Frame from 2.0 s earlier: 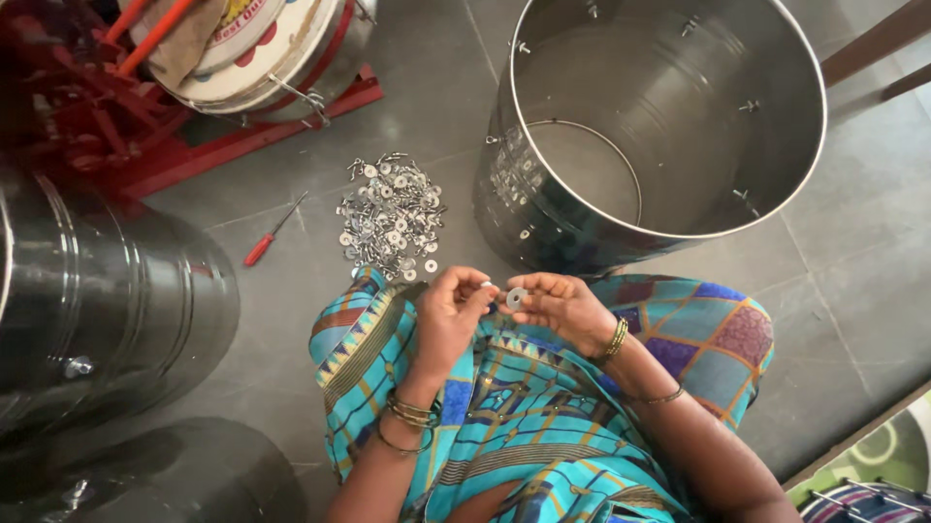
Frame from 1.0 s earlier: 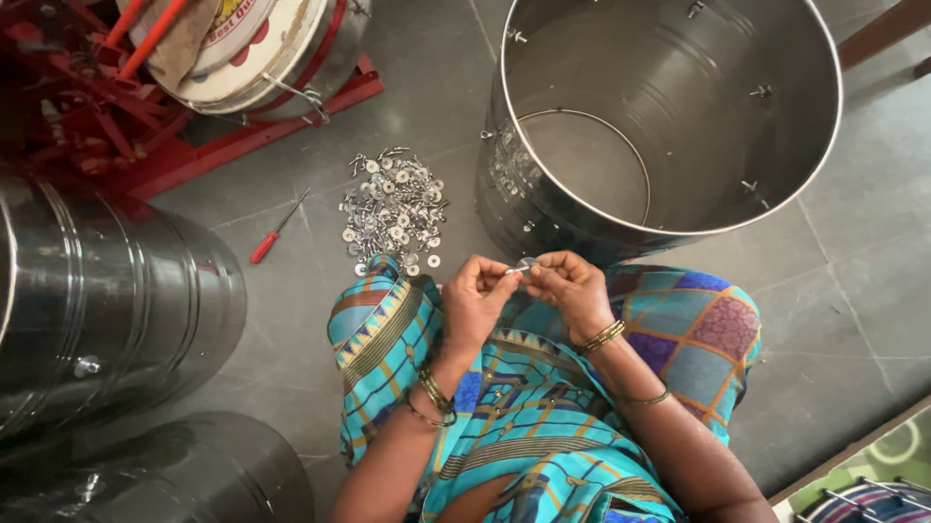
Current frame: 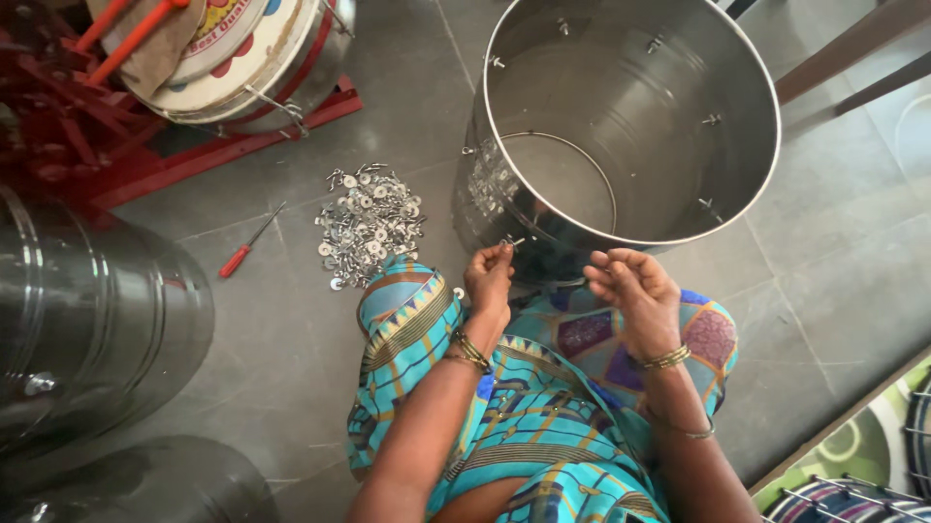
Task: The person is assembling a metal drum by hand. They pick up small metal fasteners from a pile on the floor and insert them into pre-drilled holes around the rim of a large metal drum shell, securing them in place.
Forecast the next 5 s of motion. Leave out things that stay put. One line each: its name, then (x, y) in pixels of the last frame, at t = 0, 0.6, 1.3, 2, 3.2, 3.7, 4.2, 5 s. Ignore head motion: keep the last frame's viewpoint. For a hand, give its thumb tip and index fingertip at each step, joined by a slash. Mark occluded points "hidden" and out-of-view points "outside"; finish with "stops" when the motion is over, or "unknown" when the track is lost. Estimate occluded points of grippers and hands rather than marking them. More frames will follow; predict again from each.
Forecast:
large open steel drum shell: (611, 134) (608, 133) (615, 151) (621, 159) stops
steel eye bolt: (514, 244) (523, 245) hidden hidden (480, 252) (481, 253) (480, 253) hidden
left hand: (509, 246)/(505, 250) (523, 246)/(519, 251) (503, 247)/(499, 253) (482, 266)/(483, 277) (476, 253)/(479, 264) stops
right hand: (617, 265)/(611, 254) (680, 226)/(665, 209) (613, 270)/(596, 241) (514, 235)/(511, 236) (485, 234)/(492, 233) (488, 239)/(487, 233) (483, 229)/(486, 242) (484, 231)/(485, 242)

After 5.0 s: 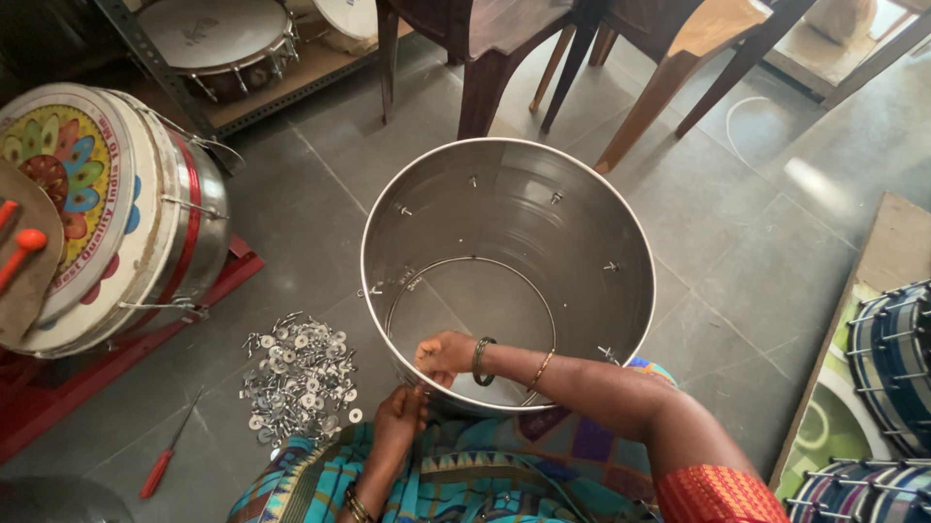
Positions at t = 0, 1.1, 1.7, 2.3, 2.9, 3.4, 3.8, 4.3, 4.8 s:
right hand: (417, 366)/(423, 373) (413, 343)/(419, 358) (411, 337)/(414, 343) (410, 344)/(424, 365) (415, 337)/(421, 354) (414, 341)/(418, 357) (415, 346)/(438, 377) (415, 356)/(436, 374) (422, 369)/(429, 379)

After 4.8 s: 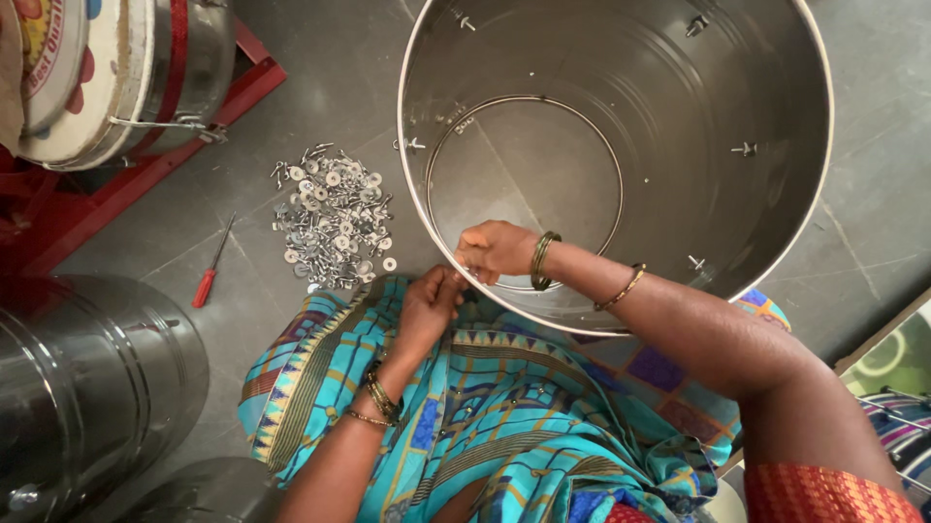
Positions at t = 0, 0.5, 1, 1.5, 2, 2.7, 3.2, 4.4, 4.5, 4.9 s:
large open steel drum shell: (605, 138) (605, 138) (605, 138) (605, 138) (605, 138) (605, 138) (605, 138) (657, 109) (673, 76) (699, 106)
left hand: (458, 276)/(465, 286) (456, 276)/(462, 288) (456, 279)/(463, 286) (456, 278)/(461, 287) (450, 277)/(457, 281) (451, 279)/(454, 289) (454, 294)/(452, 305) (392, 260)/(405, 265) (422, 256)/(417, 262) (479, 228)/(462, 206)
right hand: (455, 257)/(461, 268) (460, 254)/(466, 272) (461, 259)/(463, 265) (461, 262)/(464, 270) (460, 271)/(456, 270) (455, 265)/(462, 276) (500, 229)/(493, 220) (823, 151)/(874, 189) (859, 122)/(892, 164) (740, 128)/(758, 158)

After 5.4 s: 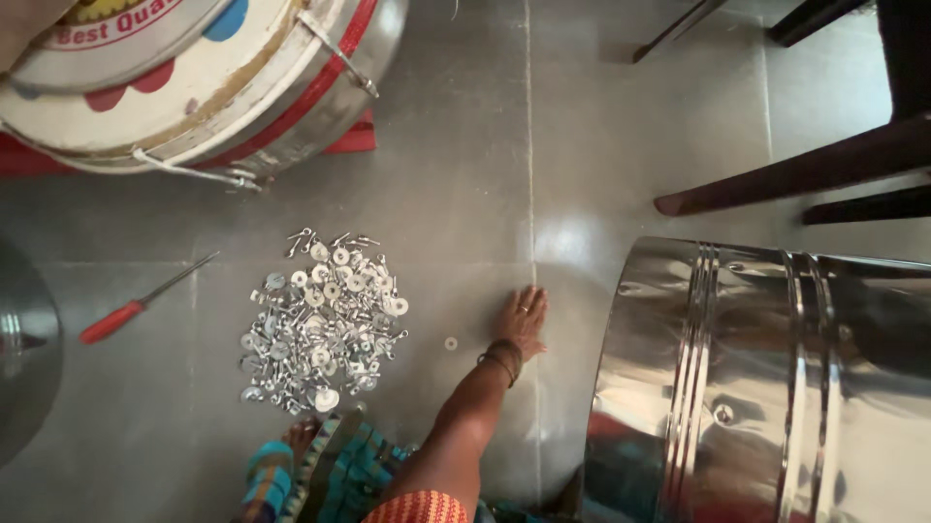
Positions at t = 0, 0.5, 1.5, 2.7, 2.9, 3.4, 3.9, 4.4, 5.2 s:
large open steel drum shell: (771, 389) (738, 366) (702, 398) (599, 388) stops
left hand: (545, 350)/(548, 302) (422, 400)/(412, 350) outside outside/(303, 460) outside/(287, 460) outside outside outside outside
right hand: (806, 461)/(810, 496) (839, 511)/outside outside (377, 414)/(376, 391) (383, 401)/(384, 382) (388, 374)/(393, 362) (405, 354)/(411, 348) (406, 345)/(411, 343) (405, 339)/(408, 335)

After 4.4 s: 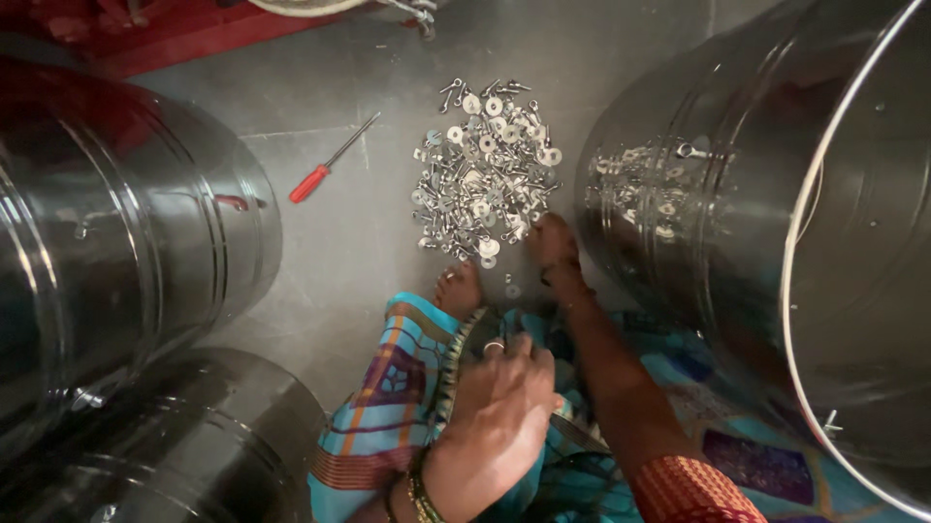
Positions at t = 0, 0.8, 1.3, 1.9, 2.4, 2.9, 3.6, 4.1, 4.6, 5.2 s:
large open steel drum shell: (774, 230) (774, 230) (774, 230) (774, 230) (774, 230) (774, 230) (774, 230) (774, 230) outside outside
steel eye bolt: hidden hidden (522, 260) (623, 475) outside outside outside (674, 484) (659, 366) (654, 286)
flat metal washer: hidden hidden hidden (700, 437) outside (719, 509) outside (668, 486) (653, 370) hidden
left hand: (555, 404)/(547, 354) (549, 398)/(530, 340) (534, 333)/(520, 313) (623, 496)/(619, 478) outside outside outside (657, 502)/(655, 492) (640, 382)/(643, 376) (639, 300)/(640, 301)
right hand: (534, 227)/(538, 226) (532, 222)/(536, 217) (530, 246)/(532, 242) (701, 444)/(697, 429) outside outside/(727, 504) outside outside outside outside

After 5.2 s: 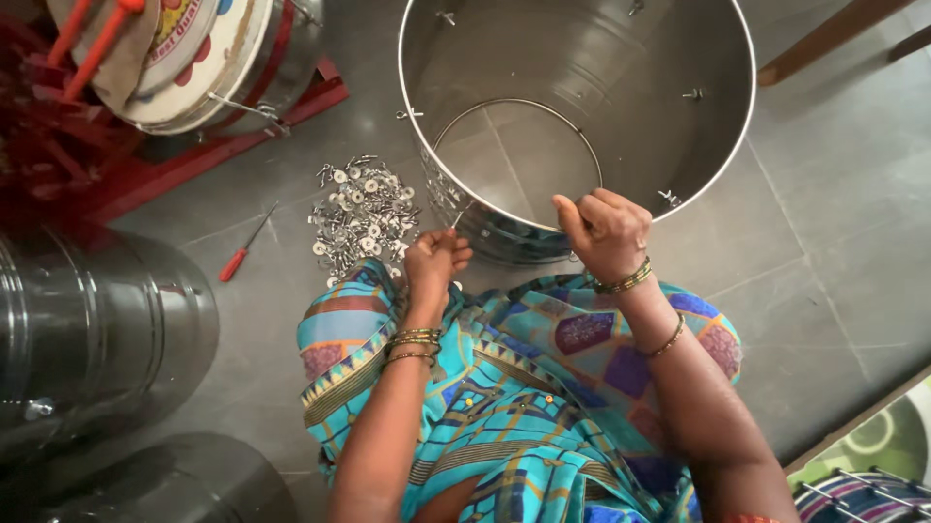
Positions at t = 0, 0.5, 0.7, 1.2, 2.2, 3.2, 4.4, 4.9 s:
left hand: (450, 231)/(456, 235) (454, 225)/(460, 224) (461, 230)/(464, 228) (464, 228)/(477, 243) (457, 219)/(471, 236) stops
right hand: (556, 196)/(583, 226) (556, 192)/(573, 214) (555, 183)/(551, 175) (479, 182)/(467, 185) (469, 204)/(467, 198) (459, 200)/(462, 208) (439, 154)/(448, 183) (447, 161)/(453, 188)

